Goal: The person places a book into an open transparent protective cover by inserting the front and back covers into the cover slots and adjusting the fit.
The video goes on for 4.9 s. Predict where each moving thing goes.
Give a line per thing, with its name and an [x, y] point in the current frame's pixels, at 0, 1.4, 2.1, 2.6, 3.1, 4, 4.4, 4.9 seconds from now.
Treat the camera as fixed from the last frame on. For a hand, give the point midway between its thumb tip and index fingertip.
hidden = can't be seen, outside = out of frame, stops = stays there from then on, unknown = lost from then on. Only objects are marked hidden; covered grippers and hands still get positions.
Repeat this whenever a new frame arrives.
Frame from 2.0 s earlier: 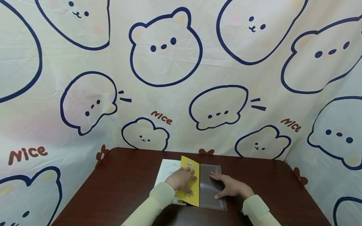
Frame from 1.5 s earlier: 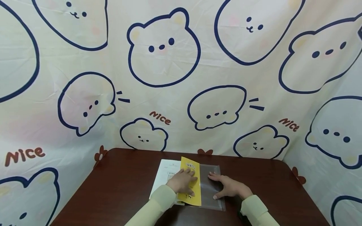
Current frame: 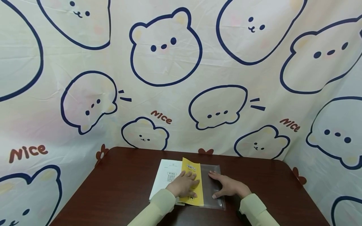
yellow paperback book: hidden [181, 183] [182, 183] [182, 183] [186, 183] [187, 183] stops

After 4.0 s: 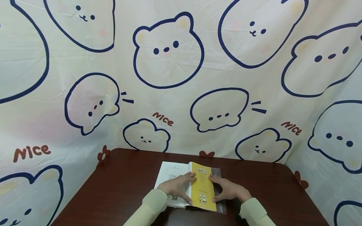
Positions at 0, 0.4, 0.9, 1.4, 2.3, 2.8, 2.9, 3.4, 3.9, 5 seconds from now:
yellow paperback book: [188, 185] [189, 185] [190, 186] [191, 186] [191, 186] [191, 186] [191, 186] [190, 184] [188, 183] [176, 184]
transparent plastic book cover: hidden hidden [215, 190] [214, 190] [215, 189] [215, 188] [214, 188] [212, 184] [209, 181] [189, 166]
left hand: [192, 191] [193, 194] [195, 195] [197, 195] [196, 194] [196, 193] [196, 193] [195, 189] [193, 185] [188, 174]

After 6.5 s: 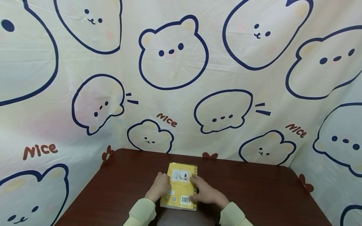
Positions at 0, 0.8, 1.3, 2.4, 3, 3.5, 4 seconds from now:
yellow paperback book: [180, 186] [181, 186] [181, 186] [184, 165] [199, 163] [200, 174] [202, 181]
transparent plastic book cover: [180, 186] [181, 186] [181, 186] [184, 165] [199, 163] [200, 174] [202, 181]
left hand: [166, 186] [167, 186] [168, 187] [187, 180] [183, 160] [185, 177] [187, 188]
right hand: [185, 186] [191, 183] [188, 185] [187, 165] [201, 172] [208, 176] [210, 182]

